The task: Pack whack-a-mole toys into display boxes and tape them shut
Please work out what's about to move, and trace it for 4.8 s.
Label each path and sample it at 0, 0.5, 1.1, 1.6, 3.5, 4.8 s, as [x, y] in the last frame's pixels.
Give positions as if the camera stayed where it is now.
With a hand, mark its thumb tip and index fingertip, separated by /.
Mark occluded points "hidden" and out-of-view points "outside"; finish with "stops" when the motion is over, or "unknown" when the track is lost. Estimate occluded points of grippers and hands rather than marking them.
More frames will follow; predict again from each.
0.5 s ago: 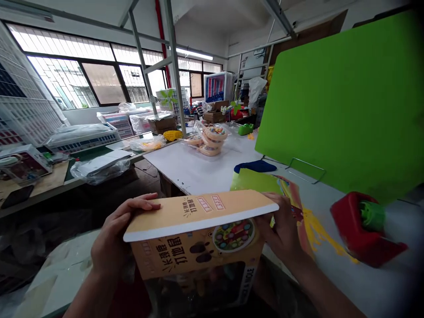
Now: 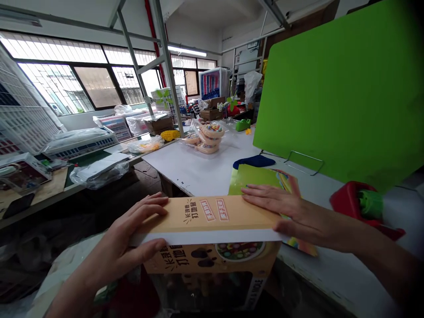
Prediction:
orange whack-a-mole display box: [209, 249] [213, 251] [215, 252] [217, 248] [238, 235] [239, 235]
left hand: [162, 236]/[168, 214] [171, 223]/[179, 208] [171, 222]/[185, 205] [167, 228]/[187, 206] [258, 238]/[263, 220] [271, 248]/[268, 227]
right hand: [269, 226]/[243, 197] [271, 225]/[247, 205] [274, 223]/[247, 205] [275, 234]/[254, 203] [347, 232]/[339, 247] [298, 280]/[267, 239]

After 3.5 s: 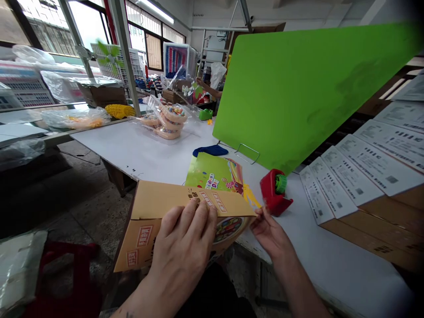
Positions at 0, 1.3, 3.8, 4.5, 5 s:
orange whack-a-mole display box: [189, 225] [189, 226] [171, 281] [200, 260] [192, 255]
yellow plastic carry handle: hidden hidden hidden [232, 222] [218, 235]
left hand: [207, 225]/[214, 206] [218, 234]/[218, 212] [158, 308]/[175, 244] [166, 227]/[159, 212] [166, 227]/[159, 218]
right hand: [269, 207]/[263, 218] [236, 258]/[215, 225] [253, 192]/[252, 192] [241, 223]/[230, 222] [233, 237]/[220, 237]

